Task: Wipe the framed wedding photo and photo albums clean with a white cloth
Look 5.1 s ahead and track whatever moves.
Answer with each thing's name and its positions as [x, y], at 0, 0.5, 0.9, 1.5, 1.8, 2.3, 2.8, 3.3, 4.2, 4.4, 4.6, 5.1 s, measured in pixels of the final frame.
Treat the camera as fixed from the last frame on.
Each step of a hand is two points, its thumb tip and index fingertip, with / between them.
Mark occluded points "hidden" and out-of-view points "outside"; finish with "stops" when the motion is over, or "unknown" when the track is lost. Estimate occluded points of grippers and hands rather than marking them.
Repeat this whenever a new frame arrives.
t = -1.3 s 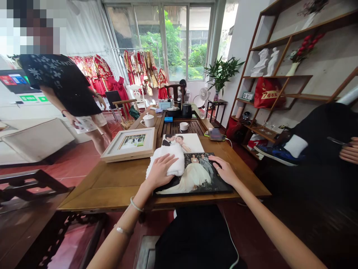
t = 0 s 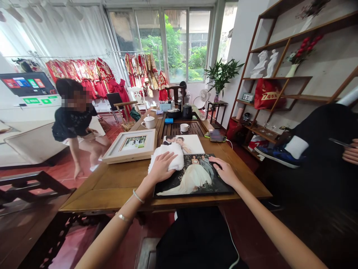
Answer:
white folded cloth: [167, 158] [166, 184] [175, 170] [178, 176] [180, 186] [180, 158] [188, 182] [192, 166] [200, 188] [198, 190] [186, 191] [171, 157]
left hand: [173, 170]/[177, 156] [169, 206]/[183, 181] [184, 185]/[188, 166] [187, 194]/[193, 173] [189, 209]/[196, 182] [191, 168]/[190, 154] [207, 212]/[204, 180] [203, 178]/[205, 161] [214, 219]/[222, 190] [205, 217]/[220, 192] [194, 217]/[205, 189] [181, 168]/[183, 153]

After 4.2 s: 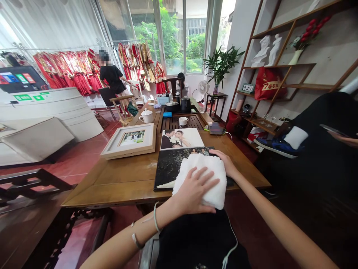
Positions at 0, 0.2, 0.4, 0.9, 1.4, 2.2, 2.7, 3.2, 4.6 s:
white folded cloth: [200, 180] [198, 182] [186, 184] [171, 151] [166, 170] [169, 149] [173, 172] [179, 162] [187, 161]
left hand: [214, 209]/[222, 181] [205, 207]/[219, 184] [194, 208]/[205, 181] [181, 162]/[182, 147] [176, 187]/[182, 166] [179, 157]/[179, 144] [184, 191]/[189, 168] [191, 176]/[193, 157] [199, 175]/[200, 157]

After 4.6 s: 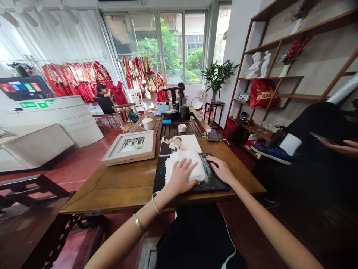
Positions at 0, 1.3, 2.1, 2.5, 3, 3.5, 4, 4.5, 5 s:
white folded cloth: [185, 167] [193, 156] [194, 170] [203, 181] [193, 157] [184, 183] [171, 163] [168, 160] [165, 183]
left hand: [197, 182]/[198, 163] [207, 165]/[203, 153] [202, 189]/[209, 173] [221, 202]/[217, 178] [202, 166]/[205, 154] [195, 205]/[201, 181] [181, 174]/[183, 159] [176, 171]/[179, 157] [174, 203]/[184, 180]

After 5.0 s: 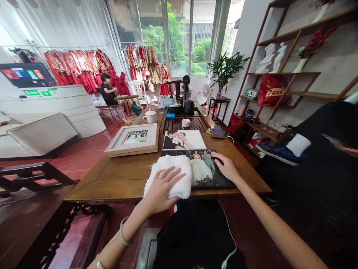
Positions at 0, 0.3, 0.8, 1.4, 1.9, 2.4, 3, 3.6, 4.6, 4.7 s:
white folded cloth: [168, 177] [172, 161] [173, 151] [175, 179] [178, 159] [180, 152] [192, 173] [191, 154] [197, 156] [195, 149]
left hand: [177, 197]/[187, 175] [183, 175]/[187, 159] [183, 159]/[184, 147] [185, 201]/[194, 177] [190, 173]/[192, 156] [192, 163]/[193, 149] [206, 194]/[208, 172] [204, 164]/[203, 149] [208, 169]/[208, 154] [200, 160]/[208, 150]

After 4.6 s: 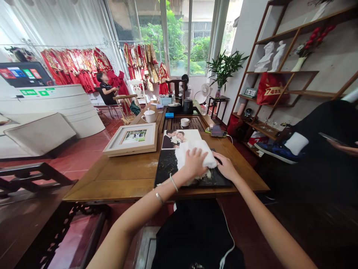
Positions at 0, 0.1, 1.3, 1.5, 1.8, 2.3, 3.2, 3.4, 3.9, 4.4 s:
white folded cloth: [195, 155] [193, 148] [203, 182] [191, 167] [178, 153] [171, 177] [168, 164] [168, 177] [171, 164] [171, 153]
left hand: [207, 168]/[207, 153] [199, 159]/[206, 149] [219, 204]/[219, 181] [204, 183]/[206, 165] [186, 165]/[191, 153] [180, 198]/[190, 177] [180, 181]/[181, 163] [179, 200]/[185, 176] [182, 181]/[184, 162] [182, 165]/[183, 150]

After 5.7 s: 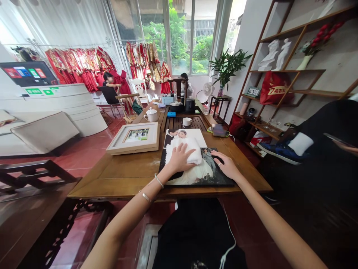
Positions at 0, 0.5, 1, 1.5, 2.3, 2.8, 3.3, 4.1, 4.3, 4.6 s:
white folded cloth: [183, 152] [195, 182] [194, 156] [196, 154] [195, 164] [197, 155] [185, 180] [167, 157] [168, 158] [169, 161]
left hand: [195, 166]/[195, 150] [215, 212]/[211, 179] [209, 166]/[206, 152] [208, 162]/[207, 153] [209, 174]/[204, 162] [204, 162]/[209, 155] [194, 198]/[201, 183] [175, 164]/[178, 154] [177, 163]/[178, 153] [179, 168]/[181, 158]

